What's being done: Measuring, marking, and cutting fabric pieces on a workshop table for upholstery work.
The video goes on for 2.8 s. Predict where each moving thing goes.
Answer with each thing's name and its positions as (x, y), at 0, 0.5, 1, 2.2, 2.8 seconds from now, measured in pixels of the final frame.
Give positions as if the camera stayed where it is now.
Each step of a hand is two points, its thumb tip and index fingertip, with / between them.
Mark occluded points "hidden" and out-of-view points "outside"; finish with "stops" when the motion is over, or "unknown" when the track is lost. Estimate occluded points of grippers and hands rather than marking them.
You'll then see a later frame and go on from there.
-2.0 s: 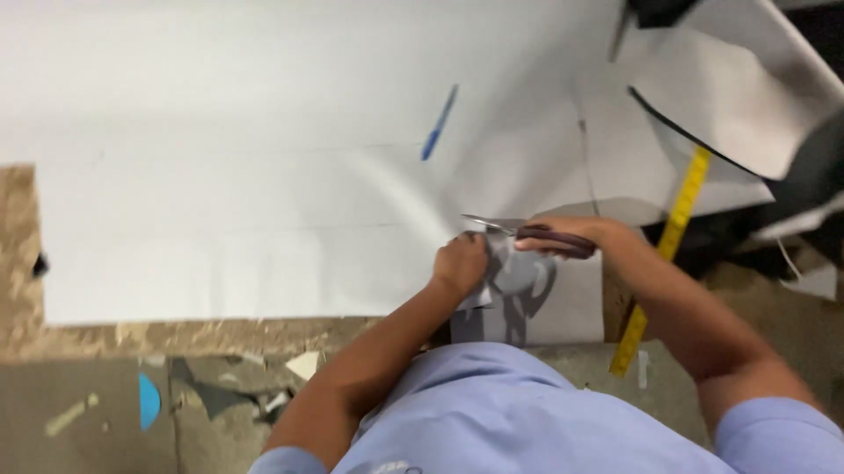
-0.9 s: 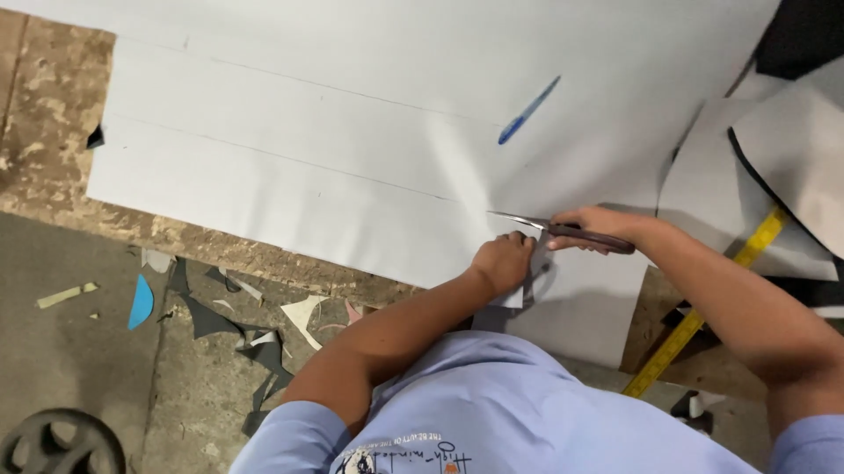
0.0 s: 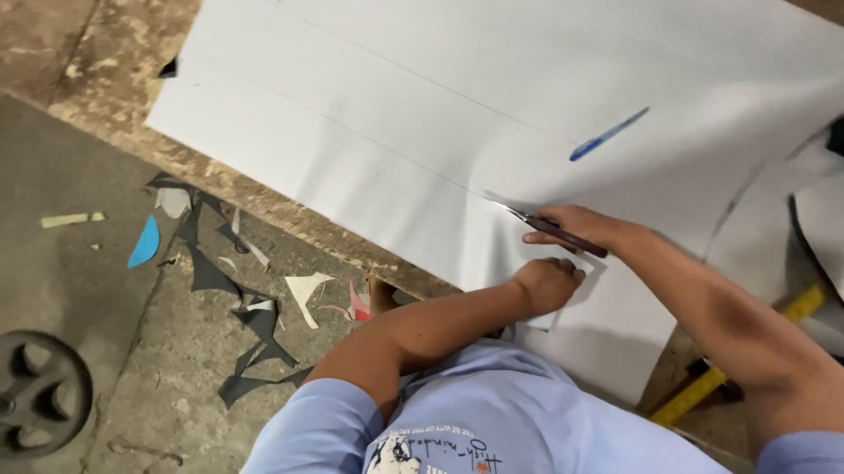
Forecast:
large scissors with maroon handles: (547, 228) (524, 219) (481, 193) (370, 129) (335, 113)
left hand: (566, 283)/(571, 278) (572, 298)/(578, 292) (573, 309)/(583, 303) (384, 239)/(386, 211) (381, 238)/(382, 211)
right hand: (524, 240)/(540, 237) (502, 238)/(518, 234) (455, 199)/(470, 196) (343, 144)/(366, 135) (318, 124)/(340, 124)

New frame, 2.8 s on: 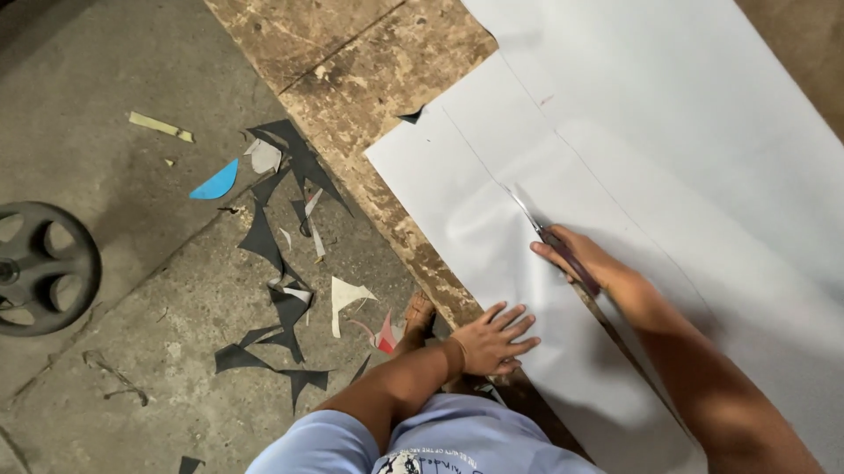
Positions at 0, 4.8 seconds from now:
left hand: (524, 363)/(539, 341) (384, 244)/(394, 221)

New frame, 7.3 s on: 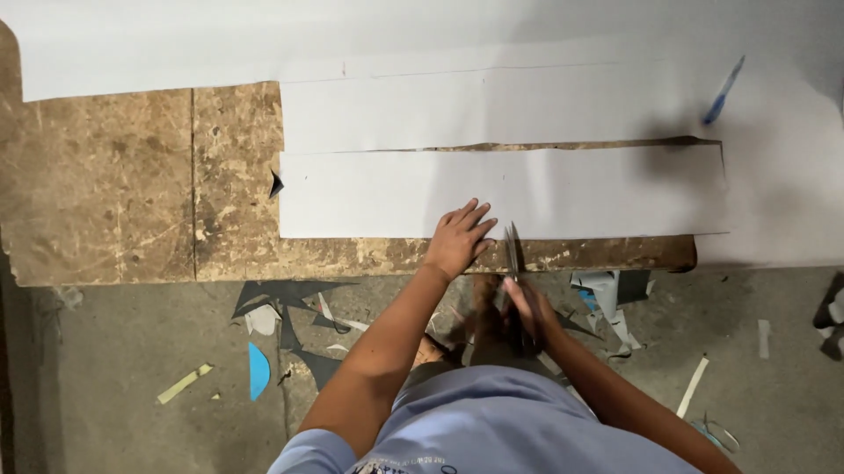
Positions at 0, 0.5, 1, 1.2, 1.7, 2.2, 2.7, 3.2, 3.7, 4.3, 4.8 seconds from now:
large scissors with maroon handles: (516, 280) (514, 280) (512, 265) (511, 263) (512, 243) (513, 217) (537, 146) (428, 219) (500, 150) (499, 137) (530, 82)
white-backed black fabric piece: hidden hidden hidden hidden hidden (388, 203) (416, 200) (425, 246) (472, 200) (475, 191) (474, 169)
left hand: (495, 243)/(496, 223) (494, 233)/(494, 222) (495, 231)/(499, 225) (493, 232)/(497, 225) (494, 232)/(497, 227) (494, 230)/(495, 227) (521, 243)/(513, 219) (368, 224)/(394, 218) (452, 208)/(415, 211) (441, 206)/(422, 195) (439, 181)/(418, 178)
right hand: (507, 278)/(502, 292) (506, 278)/(498, 295) (499, 251)/(495, 270) (496, 247)/(495, 268) (495, 225)/(496, 250) (495, 197)/(499, 222) (502, 161)/(516, 152) (419, 245)/(409, 214) (499, 164)/(495, 135) (495, 142)/(497, 124) (501, 106)/(509, 75)

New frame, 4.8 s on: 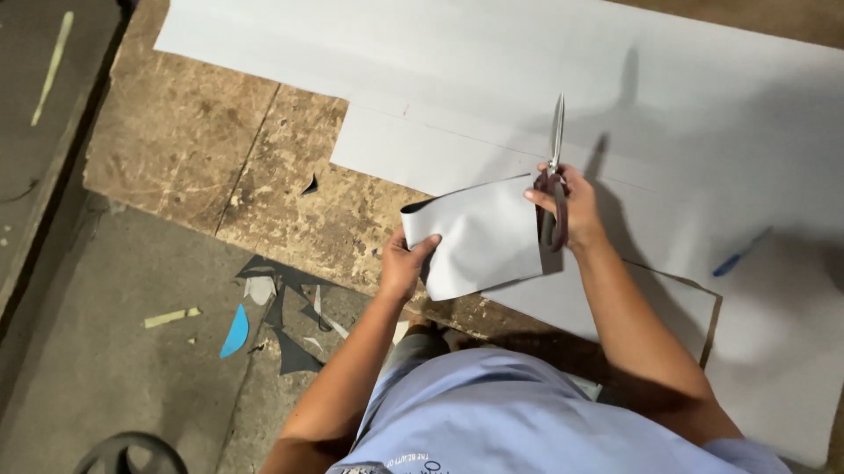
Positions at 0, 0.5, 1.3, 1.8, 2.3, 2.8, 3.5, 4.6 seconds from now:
large scissors with maroon handles: (554, 182) (562, 160) (513, 164) (482, 221) (551, 240) (564, 264) (526, 246) (520, 239)
white-backed black fabric piece: (479, 237) (467, 212) (423, 200) (422, 182) (493, 201) (475, 227) (423, 247) (333, 181)
left hand: (443, 236)/(428, 226) (422, 209)/(417, 198) (422, 192)/(421, 192) (429, 171)/(412, 172) (495, 192)/(470, 184) (486, 227)/(470, 181) (438, 249)/(436, 207) (458, 250)/(461, 243)
right hand: (520, 193)/(539, 169) (520, 168)/(549, 142) (468, 167)/(506, 147) (463, 208)/(470, 209) (536, 241)/(531, 250) (543, 276)/(544, 262) (501, 263)/(510, 247) (505, 248)/(529, 240)

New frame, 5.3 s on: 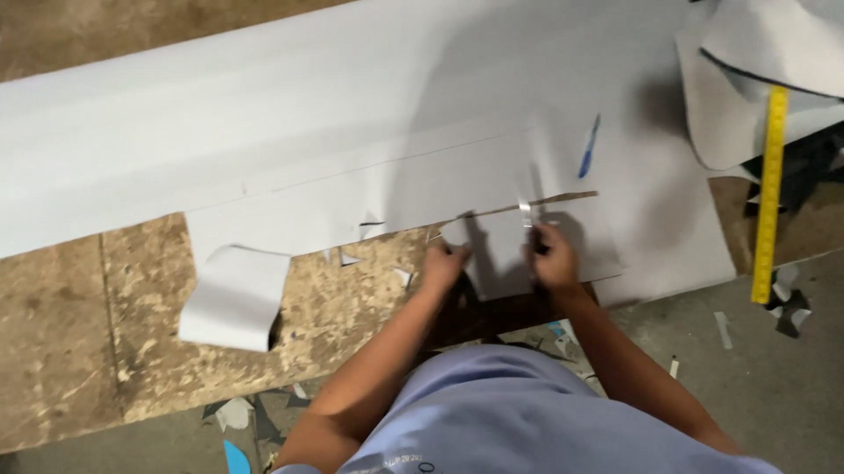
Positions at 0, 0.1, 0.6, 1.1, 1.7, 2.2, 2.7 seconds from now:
large scissors with maroon handles: (531, 234) (567, 237) (633, 254) (612, 243) (553, 193) (437, 175) (406, 175)
white-backed black fabric piece: (514, 250) (518, 251) (543, 242) (513, 249) (462, 243) (329, 261) (289, 270)
left hand: (469, 248)/(457, 246) (499, 245)/(492, 246) (510, 248)/(473, 238) (483, 251)/(458, 237) (426, 258)/(417, 236) (324, 248)/(313, 248) (280, 248)/(278, 254)
right hand: (523, 250)/(532, 225) (555, 239)/(564, 227) (617, 256)/(632, 247) (598, 251)/(612, 235) (516, 199)/(533, 182) (402, 204)/(420, 161) (374, 199)/(387, 160)

